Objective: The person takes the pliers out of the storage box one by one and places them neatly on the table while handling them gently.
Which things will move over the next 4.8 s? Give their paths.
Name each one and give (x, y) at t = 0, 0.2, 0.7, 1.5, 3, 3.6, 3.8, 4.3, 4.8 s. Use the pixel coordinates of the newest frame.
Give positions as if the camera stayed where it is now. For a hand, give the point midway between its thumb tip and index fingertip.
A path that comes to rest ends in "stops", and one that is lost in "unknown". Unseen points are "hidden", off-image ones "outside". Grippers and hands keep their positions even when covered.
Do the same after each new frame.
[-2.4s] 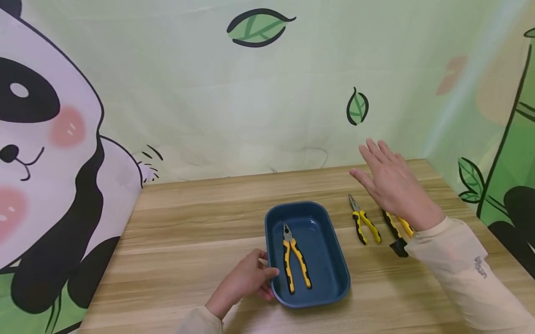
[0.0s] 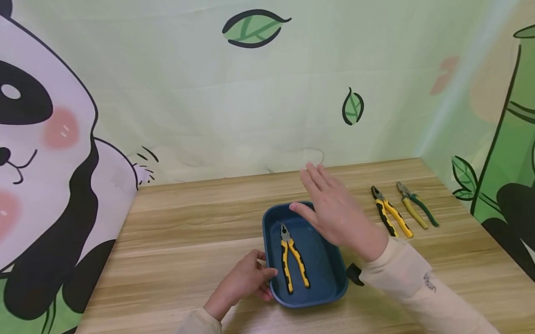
right hand: (292, 187) (288, 190) (281, 194) (280, 201) (282, 229) (282, 237) (283, 241) (283, 247) (284, 252)

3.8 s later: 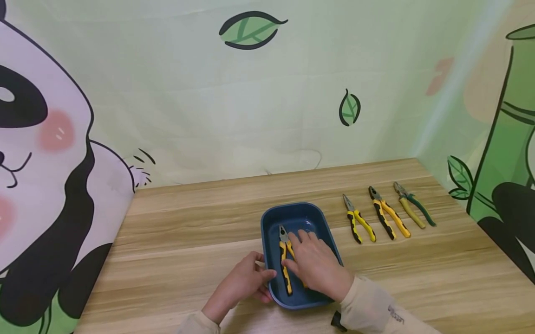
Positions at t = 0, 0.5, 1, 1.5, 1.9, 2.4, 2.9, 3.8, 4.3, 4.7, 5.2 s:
yellow and black combination pliers: (288, 254) (288, 254) (288, 254) (288, 254) (287, 255) (287, 255) (288, 255) (291, 252) (293, 249) stops
right hand: (282, 242) (282, 248) (282, 253) (282, 255) (281, 256) (281, 256) (283, 254) (286, 249) (285, 246) stops

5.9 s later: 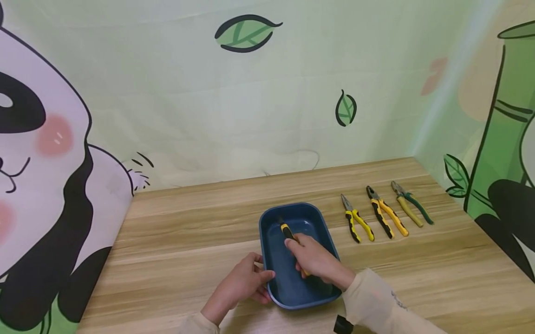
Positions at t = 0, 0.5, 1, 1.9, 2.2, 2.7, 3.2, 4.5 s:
yellow and black combination pliers: (292, 239) (291, 230) (292, 220) (292, 203) (292, 196) (292, 182) stops
right hand: (282, 239) (281, 232) (284, 223) (284, 208) (283, 202) (282, 190) (280, 182) (282, 182)

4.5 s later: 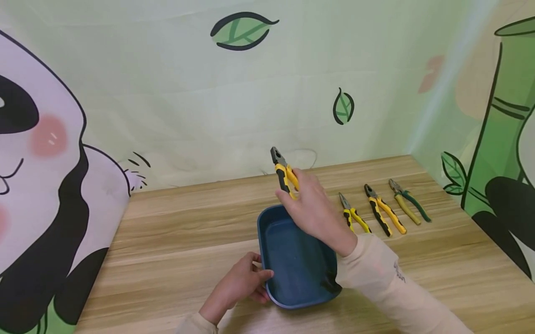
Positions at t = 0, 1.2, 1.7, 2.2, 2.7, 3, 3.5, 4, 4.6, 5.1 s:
yellow and black combination pliers: (288, 180) (288, 186) (292, 187) (301, 186) (310, 185) (314, 184) (320, 183) (327, 182) (336, 181) (339, 181)
right hand: (280, 181) (279, 185) (284, 184) (291, 184) (300, 183) (305, 183) (311, 182) (316, 181) (325, 181) (328, 179)

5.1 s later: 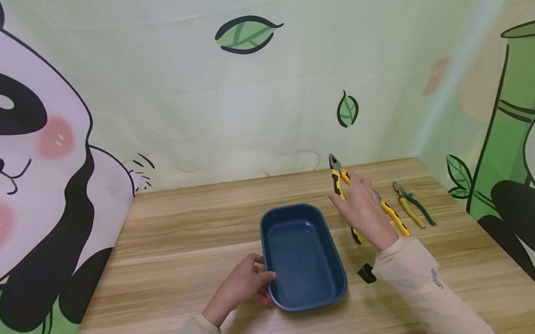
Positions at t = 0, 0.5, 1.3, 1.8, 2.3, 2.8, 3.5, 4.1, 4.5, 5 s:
yellow and black combination pliers: (343, 183) (343, 182) (343, 177) (342, 185) (340, 195) (340, 199) (338, 204) (337, 208) stops
right hand: (331, 181) (331, 180) (331, 175) (329, 183) (329, 191) (328, 196) (327, 201) (326, 203) (323, 213) (322, 214)

